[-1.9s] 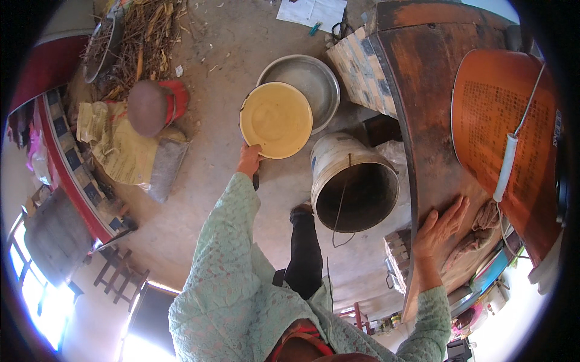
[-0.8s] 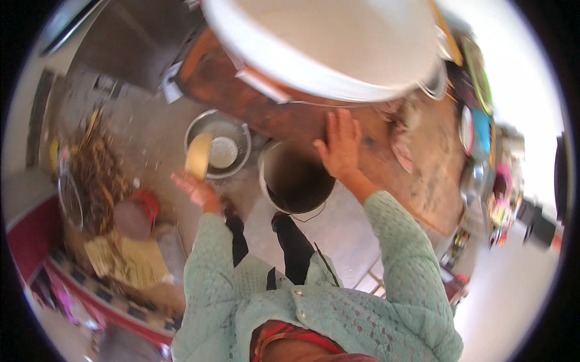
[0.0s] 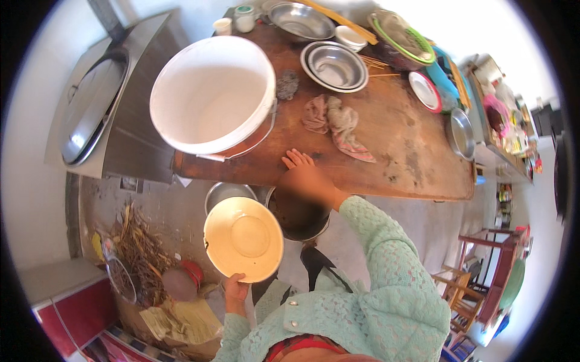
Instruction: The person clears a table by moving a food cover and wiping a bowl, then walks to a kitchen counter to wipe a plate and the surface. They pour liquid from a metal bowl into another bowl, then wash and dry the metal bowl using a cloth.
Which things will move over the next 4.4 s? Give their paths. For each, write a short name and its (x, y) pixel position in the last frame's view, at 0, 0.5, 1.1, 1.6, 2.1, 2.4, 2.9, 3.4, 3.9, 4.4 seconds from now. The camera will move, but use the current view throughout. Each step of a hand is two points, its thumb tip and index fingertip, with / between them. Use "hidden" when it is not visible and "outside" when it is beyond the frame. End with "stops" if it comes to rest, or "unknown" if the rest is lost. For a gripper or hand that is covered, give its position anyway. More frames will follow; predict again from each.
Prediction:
yellow enamel basin: (243, 239) (306, 184) (314, 165) (293, 208) (305, 197) (326, 194) (320, 192) (320, 206) (340, 176) (377, 195)
gray-beige dishcloth: (346, 129) (346, 129) (346, 129) (341, 121) (333, 152) (298, 193) (287, 191) (314, 172) (381, 224) (431, 194)
left hand: (242, 275)/(240, 261) (285, 218)/(284, 205) (294, 198)/(292, 186) (274, 242)/(270, 229) (283, 232)/(277, 213) (293, 231)/(287, 208) (285, 234)/(279, 209) (278, 236)/(271, 199) (309, 208)/(308, 192) (338, 233)/(344, 216)
right hand: (287, 178)/(286, 158) (365, 225)/(370, 212) (361, 238)/(359, 230) (341, 137)/(354, 116) (341, 172)/(345, 155) (294, 213)/(290, 195) (290, 217)/(287, 194) (331, 189)/(325, 181) (389, 232)/(391, 214) (433, 206)/(429, 185)

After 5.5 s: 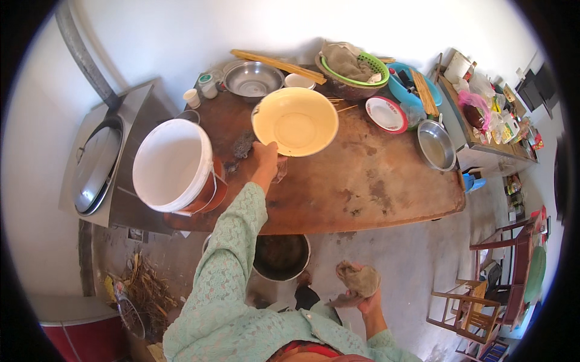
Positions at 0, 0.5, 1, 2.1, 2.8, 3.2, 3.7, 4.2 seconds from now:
yellow enamel basin: (295, 121) (284, 114) stops
gray-beige dishcloth: (356, 281) (362, 290) (397, 230) (268, 165) (327, 125) (335, 134) (341, 194) (382, 210)
left hand: (276, 143)/(268, 142) (274, 129)/(267, 130) (267, 154)/(259, 154) (260, 208)/(252, 198) (256, 209)/(250, 199) (258, 209)/(251, 200) (256, 207)/(250, 197) (261, 204)/(254, 195)
right hand: (374, 274)/(359, 268) (382, 283)/(367, 276) (411, 228)/(402, 217) (271, 172)/(266, 158) (319, 133)/(321, 120) (340, 141)/(337, 126) (346, 206)/(343, 187) (374, 220)/(387, 207)

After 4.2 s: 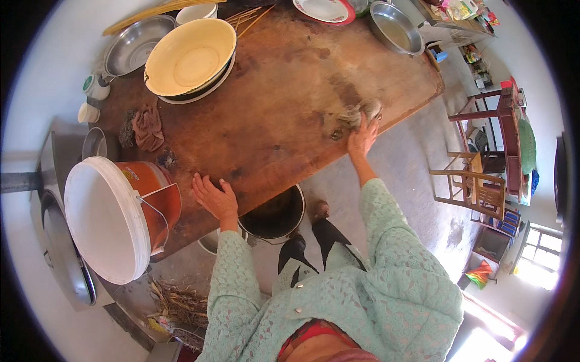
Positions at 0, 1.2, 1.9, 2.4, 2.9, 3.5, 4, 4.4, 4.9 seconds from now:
gray-beige dishcloth: (357, 115) (234, 130) (234, 130) (234, 130) hidden hidden hidden hidden hidden
yellow wooden chair with pink cushion: (469, 185) (469, 185) (469, 185) (469, 185) (469, 185) (469, 185) (478, 182) (480, 186) (487, 191)
left hand: (221, 181)/(207, 177) (213, 196)/(198, 184) (301, 186)/(298, 171) (377, 172)/(380, 163) (428, 170)/(431, 163) (507, 191)/(510, 187) (494, 186)/(493, 183) (493, 179)/(492, 177) (495, 186)/(494, 182)
right hand: (355, 131)/(365, 111) (405, 263)/(404, 261) (408, 257)/(406, 255) (425, 270)/(423, 268) (427, 271)/(423, 270) (481, 246)/(480, 243) (444, 280)/(440, 280) (464, 272)/(462, 271) (501, 230)/(499, 227)

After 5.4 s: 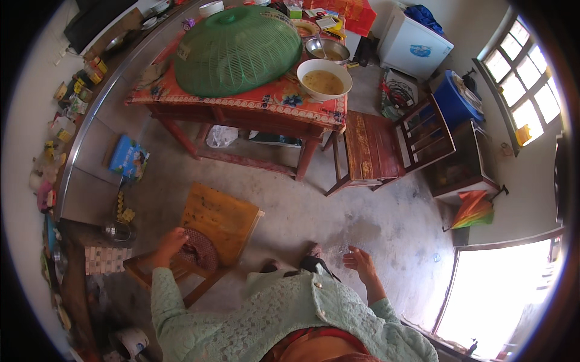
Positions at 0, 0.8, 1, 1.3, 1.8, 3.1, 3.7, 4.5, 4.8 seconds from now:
stainless steel bowl: (327, 50) (327, 50) (327, 50) (327, 50) (330, 49) (318, 53) (317, 45) (315, 50) (316, 50)
metal spoon: (323, 49) (323, 49) (323, 49) (323, 49) (324, 44) (306, 45) (314, 48) (340, 41) (338, 39)
left hand: (188, 238)/(184, 231) (240, 221)/(238, 216) (246, 206)/(244, 201) (241, 195)/(238, 189) (255, 106)/(253, 98) (306, 64)/(304, 57) (301, 62)/(294, 42) (294, 63)/(289, 45) (292, 61)/(289, 44)
right hand: (357, 249)/(349, 248) (377, 106)/(371, 106) (367, 74)/(363, 79) (345, 61)/(339, 70) (348, 59)/(342, 62) (300, 39)/(299, 32) (324, 35)/(324, 28) (350, 47)/(352, 44) (350, 42)/(351, 39)

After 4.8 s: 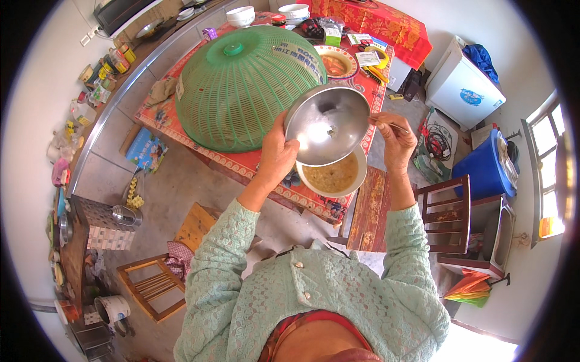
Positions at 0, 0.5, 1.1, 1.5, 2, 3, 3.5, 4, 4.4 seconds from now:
stainless steel bowl: (327, 125) (332, 120) (336, 121) (301, 120) (274, 153) (183, 312) outside outside outside
metal spoon: (361, 118) (371, 124) (376, 142) (356, 167) (351, 183) hidden hidden hidden hidden
left hand: (291, 138)/(293, 111) (293, 139)/(294, 107) (298, 143)/(295, 112) (282, 150)/(272, 127) (269, 187)/(271, 168) (201, 327)/(191, 313) outside outside outside
right hand: (378, 123)/(381, 118) (390, 133)/(391, 129) (384, 143)/(385, 141) (383, 171)/(383, 168) (363, 191)/(368, 173) (290, 269)/(283, 259) (219, 294)/(217, 289) (142, 325)/(136, 316) (144, 325)/(144, 317)

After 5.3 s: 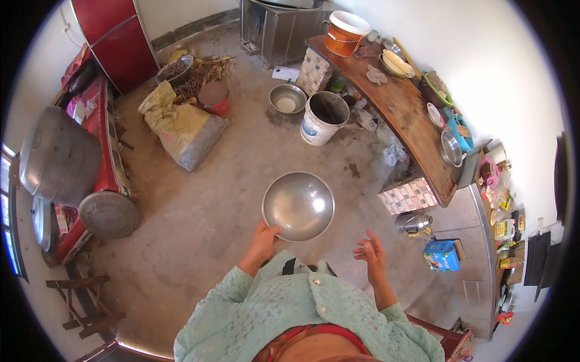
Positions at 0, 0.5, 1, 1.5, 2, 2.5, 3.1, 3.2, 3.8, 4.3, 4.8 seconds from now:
stainless steel bowl: (298, 206) (289, 155) (267, 102) (273, 72) (285, 47) (286, 38) (286, 26) (288, 24) (304, 12) (310, 12) (310, 13)
large metal wok lid: outside outside outside outside outside outside outside outside outside (283, 6) outside
left hand: (280, 228)/(282, 216) (269, 170)/(271, 159) (250, 116)/(252, 110) (256, 71)/(258, 73) (245, 36)/(244, 39) (241, 26)/(242, 29) (255, 2)/(256, 3) outside outside outside outside
right hand: (368, 242)/(368, 232) (326, 169)/(319, 166) (287, 100)/(282, 105) (286, 75)/(283, 81) (296, 49)/(292, 52) (295, 37)/(294, 41) (292, 25)/(290, 28) (294, 24)/(291, 27) (306, 11)/(305, 14) (311, 12)/(310, 15) (311, 14)/(308, 16)

